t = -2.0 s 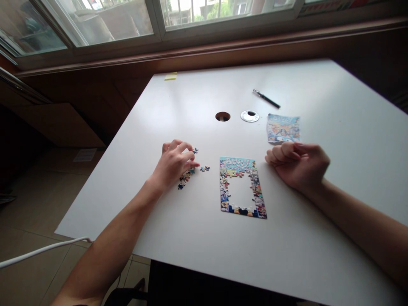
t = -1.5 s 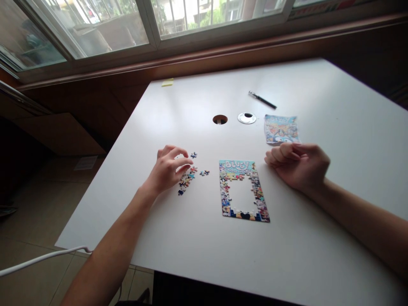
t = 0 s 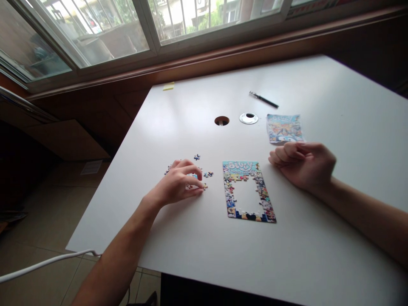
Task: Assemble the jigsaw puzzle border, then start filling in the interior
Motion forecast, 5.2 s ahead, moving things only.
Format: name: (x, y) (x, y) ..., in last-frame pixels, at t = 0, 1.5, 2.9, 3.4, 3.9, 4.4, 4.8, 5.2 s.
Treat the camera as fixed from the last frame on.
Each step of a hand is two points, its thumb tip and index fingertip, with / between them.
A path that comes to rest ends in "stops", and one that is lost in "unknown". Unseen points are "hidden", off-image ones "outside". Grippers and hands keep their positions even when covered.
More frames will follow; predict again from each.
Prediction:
small yellowish jigsaw piece: (205, 187) (211, 182) (256, 176) (254, 179) (253, 179) (252, 179) stops
left hand: (199, 185)/(197, 188) (206, 181)/(210, 183) (209, 183)/(210, 177) (207, 185)/(209, 181) (207, 185)/(208, 182) (207, 185)/(208, 182) stops
right hand: (296, 145)/(304, 158) (290, 148)/(300, 162) (261, 175)/(261, 171) (260, 181)/(260, 177) (259, 181)/(259, 178) (258, 180)/(256, 177) (257, 182)/(255, 180) (256, 181)/(254, 182)

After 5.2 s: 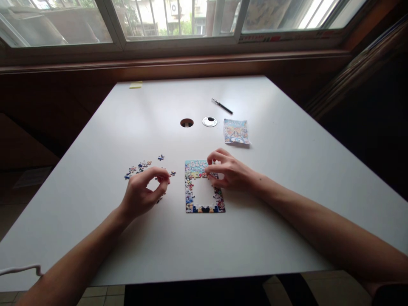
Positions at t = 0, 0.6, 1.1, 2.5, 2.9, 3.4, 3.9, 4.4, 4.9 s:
small orange multicolored jigsaw piece: hidden (147, 179) (147, 179) (150, 178) (151, 177) (169, 185) (187, 194) (205, 169) (199, 179)
left hand: (165, 181)/(167, 180) (129, 160)/(133, 160) (144, 179)/(142, 178) (146, 180)/(146, 180) (147, 179)/(147, 179) (164, 187)/(166, 186) (182, 198)/(181, 192) (175, 188)/(165, 185) (172, 185)/(166, 187)
right hand: (211, 177)/(209, 178) (222, 152)/(228, 161) (221, 153)/(228, 161) (219, 154)/(227, 162) (218, 155)/(227, 162) (210, 171)/(215, 173) (193, 192)/(193, 192) (205, 170)/(206, 170) (201, 178)/(202, 180)

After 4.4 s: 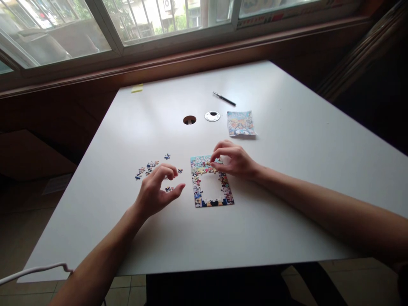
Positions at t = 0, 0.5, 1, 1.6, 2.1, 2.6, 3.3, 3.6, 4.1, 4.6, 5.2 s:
small orange multicolored jigsaw piece: (211, 164) (205, 174) stops
left hand: (182, 184)/(173, 182) (180, 181)/(174, 183) (180, 181)/(176, 185) (180, 182)/(177, 185) (180, 182)/(177, 185) (180, 182)/(177, 185) (180, 182)/(177, 185) (176, 179)/(173, 182) (143, 166)/(145, 167) (138, 166)/(144, 166) (140, 167)/(148, 167)
right hand: (210, 165)/(211, 165) (207, 173)/(209, 174) (207, 175)/(208, 176) (207, 175)/(207, 176) (208, 177)/(205, 179) (208, 178)/(204, 179) (208, 178)/(203, 177) (212, 165)/(209, 167) (225, 145)/(227, 148) stops

